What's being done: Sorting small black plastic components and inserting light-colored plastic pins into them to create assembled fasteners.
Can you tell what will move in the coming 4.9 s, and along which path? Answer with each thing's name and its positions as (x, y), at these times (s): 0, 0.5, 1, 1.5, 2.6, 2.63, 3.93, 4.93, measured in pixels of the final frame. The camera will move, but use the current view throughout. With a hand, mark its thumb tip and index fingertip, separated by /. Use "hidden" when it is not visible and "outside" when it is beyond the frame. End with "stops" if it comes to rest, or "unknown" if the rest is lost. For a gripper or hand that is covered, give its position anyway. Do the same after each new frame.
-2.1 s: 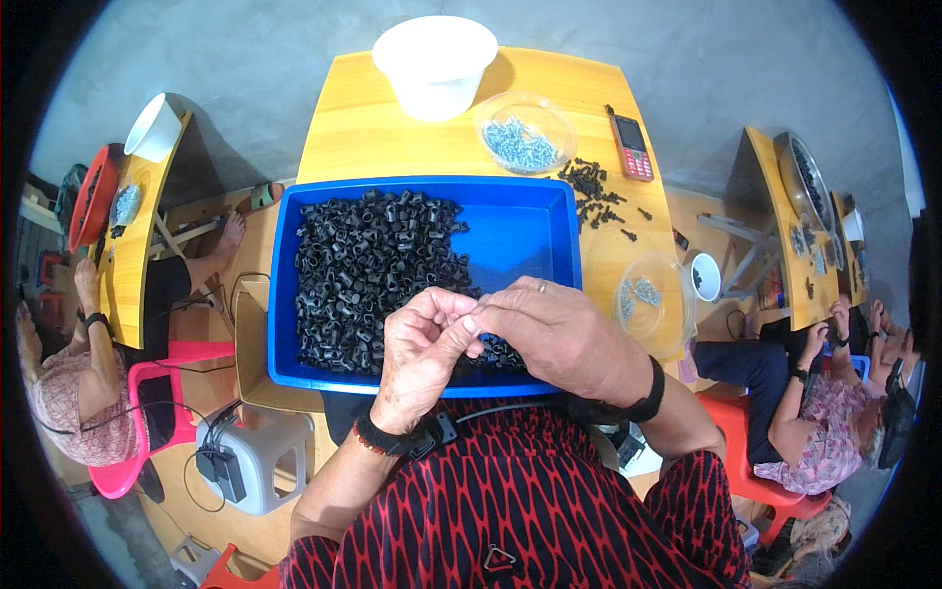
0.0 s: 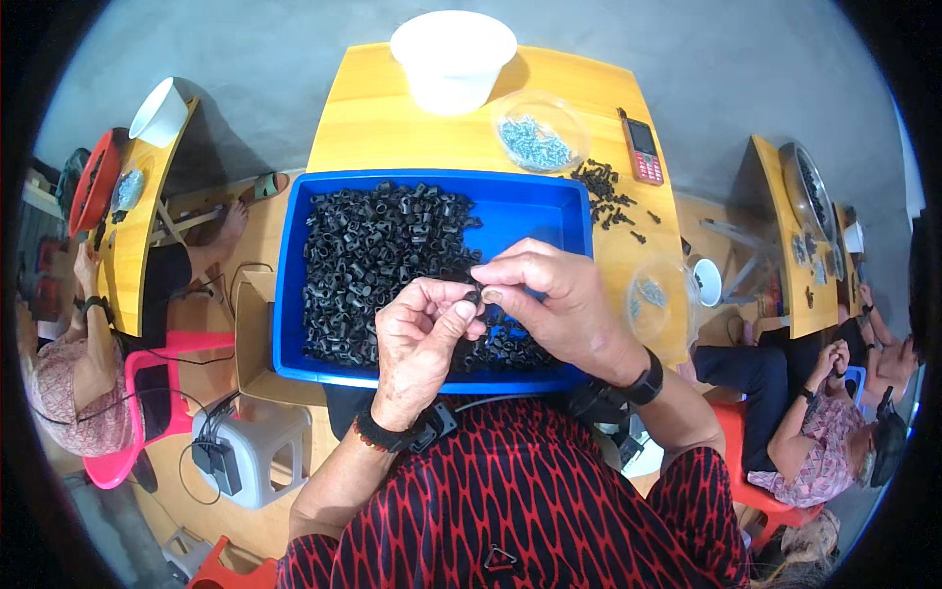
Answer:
black plastic fastener housing: (473, 302) (477, 302) (477, 297) hidden (484, 308) (484, 309) (490, 308) (310, 308)
left hand: (470, 304)/(468, 291) (475, 303)/(472, 291) (472, 302)/(472, 291) (470, 299)/(472, 291) (480, 315)/(481, 311) (480, 317)/(481, 313) (487, 322)/(491, 316) (319, 321)/(305, 311)
right hand: (494, 289)/(484, 271) (494, 287)/(485, 271) (493, 297)/(482, 284) (491, 300)/(481, 290) (484, 325)/(510, 307) (483, 327)/(509, 309) (487, 328)/(510, 310) (511, 313)/(511, 299)

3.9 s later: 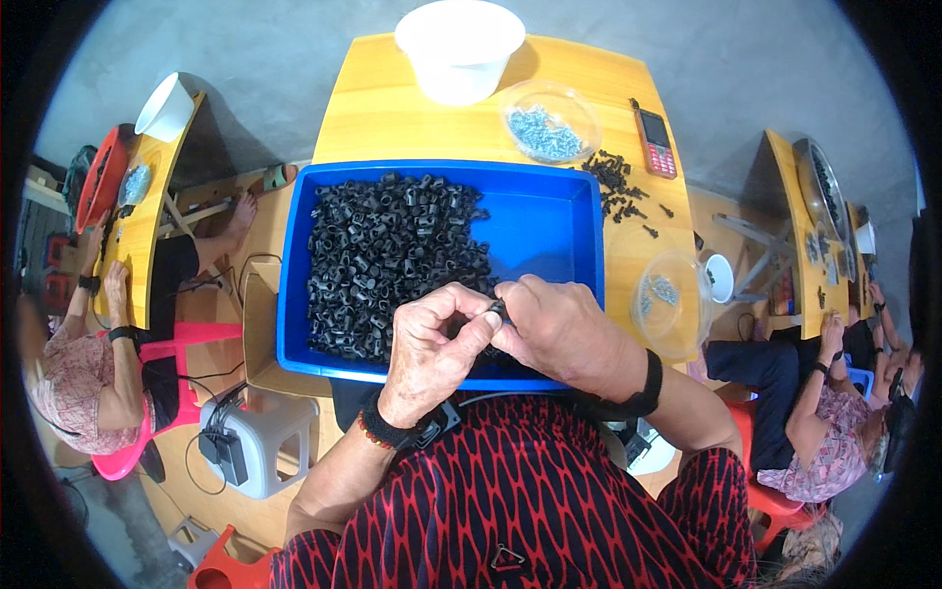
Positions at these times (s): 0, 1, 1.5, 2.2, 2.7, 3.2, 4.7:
black plastic fastener housing: (497, 309) (311, 308) hidden hidden hidden hidden hidden
black plastic fastener housing: hidden hidden hidden (480, 350) (480, 307) stops
left hand: (494, 323)/(498, 317) (320, 321)/(306, 310) (237, 341)/(229, 344) (490, 369)/(480, 338) (481, 314)/(470, 304) stops
right hand: (494, 329)/(519, 311) (520, 314)/(520, 299) (509, 328)/(507, 307) (490, 352)/(476, 349) (677, 306)/(674, 300) (652, 322)/(652, 315) (662, 313)/(663, 307)

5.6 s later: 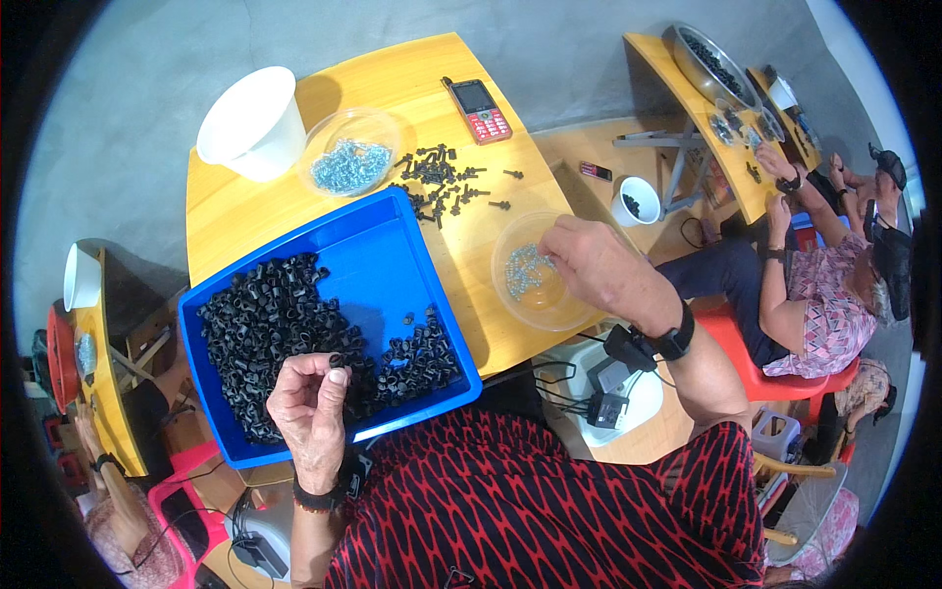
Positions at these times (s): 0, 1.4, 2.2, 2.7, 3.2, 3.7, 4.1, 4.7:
black plastic fastener housing: (337, 361) (307, 368) (328, 369) (331, 365) (341, 367) (353, 367) (346, 364) (303, 364)
small metal spring: hidden (493, 289) (416, 319) (381, 332) (341, 364) (336, 366) hidden hidden
left hand: (340, 369)/(332, 364) (308, 372)/(304, 366) (326, 375)/(326, 369) (329, 371)/(328, 358) (337, 373)/(340, 359) (350, 372)/(350, 363) (345, 371)/(345, 363) (304, 370)/(298, 359)
right hand: (562, 259)/(554, 253) (500, 291)/(491, 282) (426, 311)/(407, 305) (390, 328)/(373, 319) (353, 355)/(345, 352) (361, 364)/(342, 359) (350, 377)/(316, 356) (358, 321)/(340, 302)

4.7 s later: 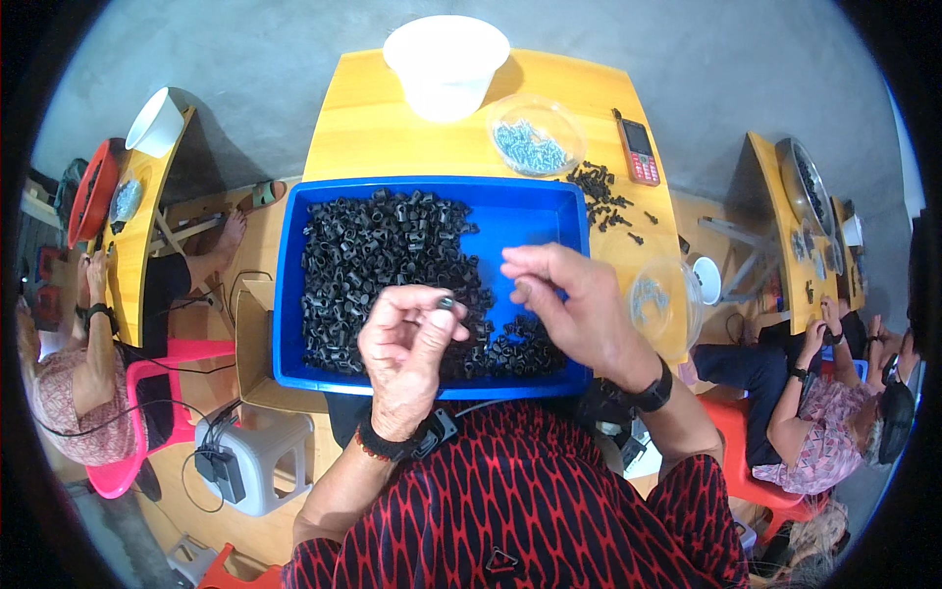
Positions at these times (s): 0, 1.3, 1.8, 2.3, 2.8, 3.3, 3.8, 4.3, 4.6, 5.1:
black plastic fastener housing: (446, 305) (425, 297) (453, 306) (463, 309) (461, 313) (465, 312) (468, 312) (468, 312) (443, 315) (391, 318)
left hand: (446, 311)/(441, 298) (428, 304)/(421, 289) (455, 312)/(452, 301) (463, 317)/(459, 303) (462, 315)/(458, 303) (461, 315)/(457, 311) (459, 317)/(458, 310) (468, 323)/(467, 319) (468, 325)/(468, 325) (386, 327)/(390, 325)
right hand: (521, 286)/(515, 262) (501, 285)/(501, 285) (479, 305)/(473, 288) (480, 301)/(475, 294) (483, 319)/(466, 305) (484, 333)/(467, 311) (466, 340)/(483, 313) (471, 337)/(472, 297) (468, 340)/(483, 321) (511, 311)/(506, 298)

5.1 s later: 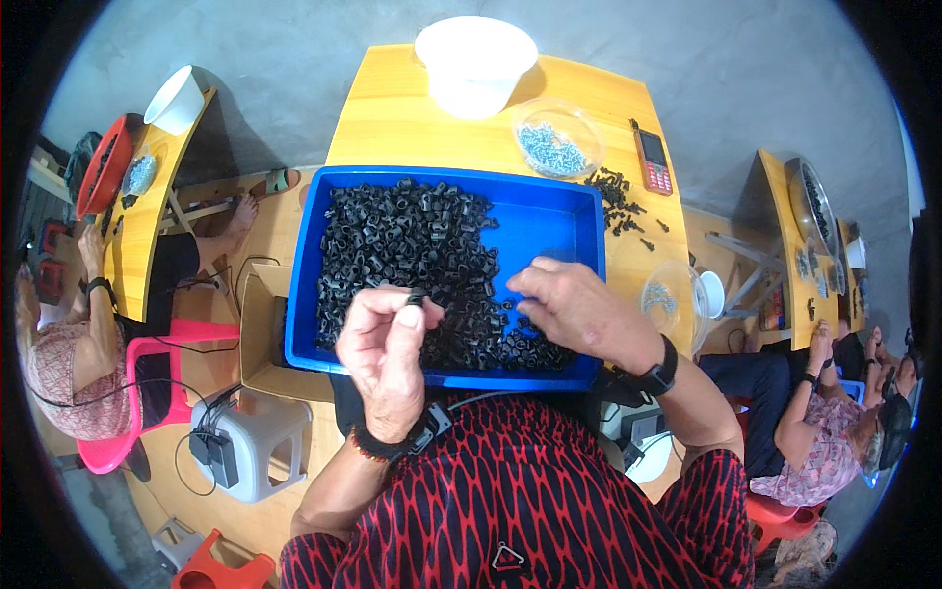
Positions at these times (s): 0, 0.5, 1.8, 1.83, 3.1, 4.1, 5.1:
black plastic fastener housing: (415, 300) (220, 335) hidden hidden hidden hidden hidden
small metal spring: hidden hidden hidden hidden (661, 309) (650, 304) (626, 295)
left hand: (410, 308)/(413, 307) (216, 343)/(224, 333) (506, 332)/(504, 320) (507, 330)/(506, 319) (505, 328)/(503, 319) (509, 336)/(506, 328) (508, 326)/(505, 314)
right hand: (527, 306)/(523, 293) (519, 313)/(516, 302) (668, 302)/(668, 290) (676, 303)/(676, 291) (666, 315)/(662, 295) (659, 308)/(652, 291) (628, 301)/(629, 287)

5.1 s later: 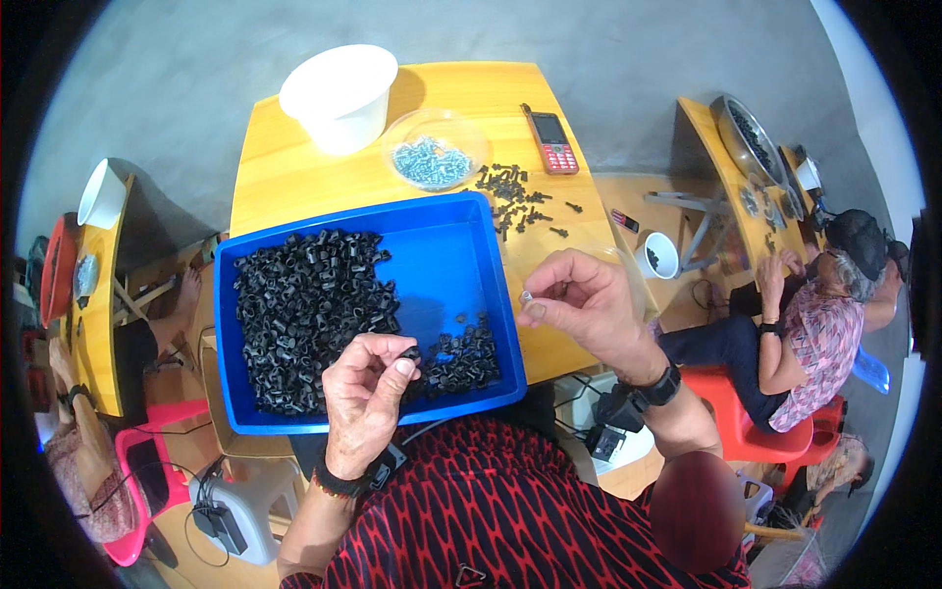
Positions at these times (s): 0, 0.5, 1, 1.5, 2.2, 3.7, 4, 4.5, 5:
black plastic fastener housing: (411, 355) (413, 353) (415, 354) (415, 354) (415, 353) (367, 341) (368, 339) (380, 341) (386, 341)
small metal spring: (527, 299) (488, 302) (478, 307) (473, 314) (449, 334) hidden hidden hidden hidden
left hand: (411, 359)/(408, 346) (412, 360)/(409, 348) (414, 360)/(413, 347) (412, 360)/(411, 346) (412, 360)/(410, 343) (373, 345)/(366, 328) (371, 344)/(365, 326) (379, 347)/(378, 333) (385, 347)/(383, 333)
right hand: (530, 305)/(529, 290) (493, 314)/(496, 294) (492, 315)/(478, 294) (480, 323)/(472, 305) (459, 340)/(448, 321) (443, 319)/(434, 317) (452, 350)/(449, 345) (418, 337)/(406, 319) (392, 330)/(387, 321)

